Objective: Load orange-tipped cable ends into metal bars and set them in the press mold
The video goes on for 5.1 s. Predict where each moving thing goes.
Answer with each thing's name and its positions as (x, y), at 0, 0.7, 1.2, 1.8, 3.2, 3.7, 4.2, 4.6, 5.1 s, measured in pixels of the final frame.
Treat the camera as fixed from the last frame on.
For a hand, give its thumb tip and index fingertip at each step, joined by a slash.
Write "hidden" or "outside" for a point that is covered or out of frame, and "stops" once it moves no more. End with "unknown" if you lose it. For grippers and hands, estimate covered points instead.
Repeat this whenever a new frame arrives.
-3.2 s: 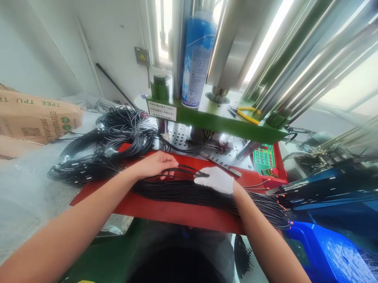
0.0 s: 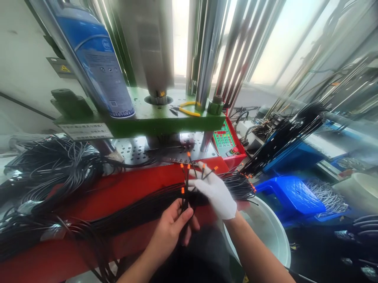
bunch of orange-tipped black cables: (187, 189) (191, 192) (191, 192) (185, 193) hidden hidden (161, 178) (159, 183) (171, 177)
metal bar with pins: (182, 162) (182, 162) (182, 162) (182, 162) hidden hidden (181, 167) (171, 160) (179, 151)
left hand: (191, 209)/(191, 216) (192, 211)/(195, 214) (193, 209)/(195, 222) (190, 204)/(198, 211) unknown
right hand: (195, 184)/(195, 165) (191, 185)/(183, 183) (192, 182)/(191, 166) (188, 188)/(187, 169) unknown

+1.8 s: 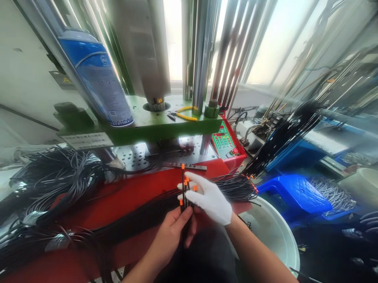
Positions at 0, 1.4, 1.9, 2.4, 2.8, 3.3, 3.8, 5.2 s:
bunch of orange-tipped black cables: (185, 197) hidden hidden (162, 183) (160, 188) (172, 181) (173, 184) (169, 184)
metal bar with pins: (188, 166) hidden hidden (179, 173) (172, 167) (176, 160) (177, 161) (173, 162)

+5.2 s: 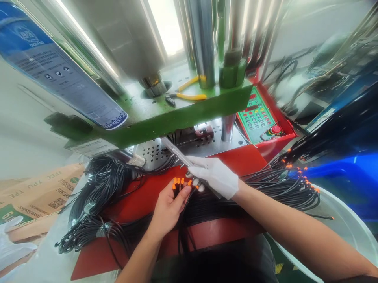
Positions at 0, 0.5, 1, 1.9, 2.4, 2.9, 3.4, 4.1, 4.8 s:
bunch of orange-tipped black cables: (182, 188) (186, 189) (179, 185) (182, 187) (180, 188) (185, 192) (187, 198) stops
metal bar with pins: (184, 160) (182, 162) (180, 160) (180, 162) (186, 162) (184, 164) (185, 165) (184, 166) (188, 166)
left hand: (189, 188)/(186, 193) (193, 188)/(188, 196) (184, 183)/(181, 188) (184, 183)/(187, 190) (180, 179)/(181, 184) (183, 184)/(185, 189) (186, 183)/(189, 179) (180, 183)/(183, 176) (183, 180)/(182, 172)
right hand: (190, 169)/(183, 160) (189, 173)/(184, 161) (189, 171)/(184, 160) (190, 175)/(183, 162) (190, 181)/(184, 174) (189, 182)/(183, 177) (189, 182)/(183, 177) (186, 184)/(181, 179) (188, 182)/(181, 169)

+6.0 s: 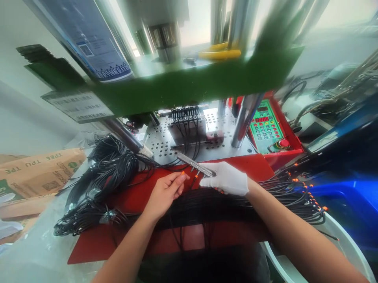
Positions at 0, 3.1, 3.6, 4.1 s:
bunch of orange-tipped black cables: (198, 197) (203, 211) stops
metal bar with pins: (198, 167) (207, 194) stops
metal bar with pins: (185, 110) (178, 177) (178, 178) (193, 175)
bunch of black cables with molded plugs: (189, 134) (175, 213) (190, 206) (196, 220)
black plastic molding runner: (185, 118) hidden hidden (354, 274)
left hand: (184, 176)/(188, 181) (150, 179)/(172, 176) (163, 180)/(181, 172) (164, 175)/(187, 172)
right hand: (201, 185)/(195, 171) (227, 151)/(218, 166) unknown

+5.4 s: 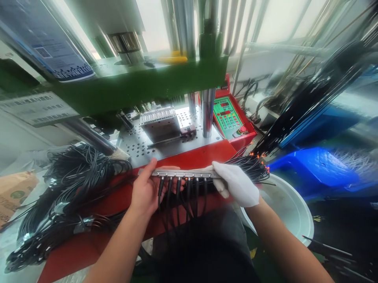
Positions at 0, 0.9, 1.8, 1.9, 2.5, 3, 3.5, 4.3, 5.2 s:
metal bar with pins: (186, 173) (240, 195) (240, 212) (240, 212) (242, 211) (190, 159) (204, 165) (207, 171) (218, 164)
bunch of black cables with molded plugs: (183, 200) (219, 195) (221, 203) (221, 203) (222, 198) (189, 179) (188, 186) (188, 186) (204, 201)
left hand: (159, 161)/(179, 165) (234, 247)/(254, 229) (226, 222)/(219, 189) (226, 222)/(217, 187) (233, 221)/(219, 182) (185, 150)/(193, 151) (193, 194)/(200, 201) (193, 194)/(200, 198) (210, 209)/(214, 218)
right hand: (217, 163)/(202, 175) (244, 151)/(239, 169) (252, 148)/(249, 168) (252, 148)/(249, 167) (252, 147)/(247, 166) (215, 180)/(212, 188) (215, 170)/(216, 188) (214, 172)/(219, 195) (214, 172)/(210, 180)

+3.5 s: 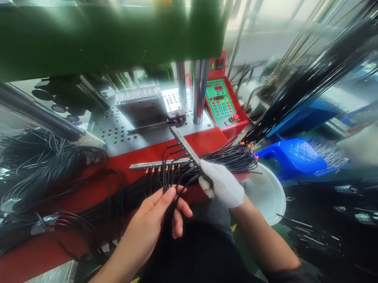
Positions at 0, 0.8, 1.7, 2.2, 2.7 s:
metal bar with pins: (192, 155) (195, 162) (207, 154) (192, 146) (183, 141)
bunch of black cables with molded plugs: (171, 179) (172, 180) (190, 196) hidden hidden
left hand: (177, 189)/(185, 195) (177, 188)/(185, 192) (196, 205)/(200, 213) unknown
right hand: (204, 161)/(204, 180) (202, 163)/(207, 188) (203, 164)/(198, 172) unknown

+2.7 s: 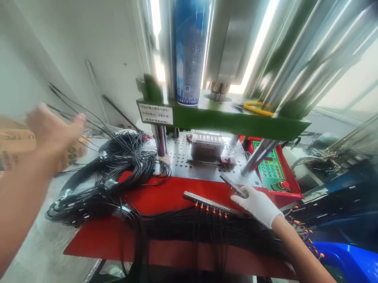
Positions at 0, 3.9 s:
bunch of orange-tipped black cables: (211, 223) (220, 168)
metal bar with pins: (213, 204) (207, 140)
right hand: (234, 196)/(241, 196) (234, 166)/(233, 179)

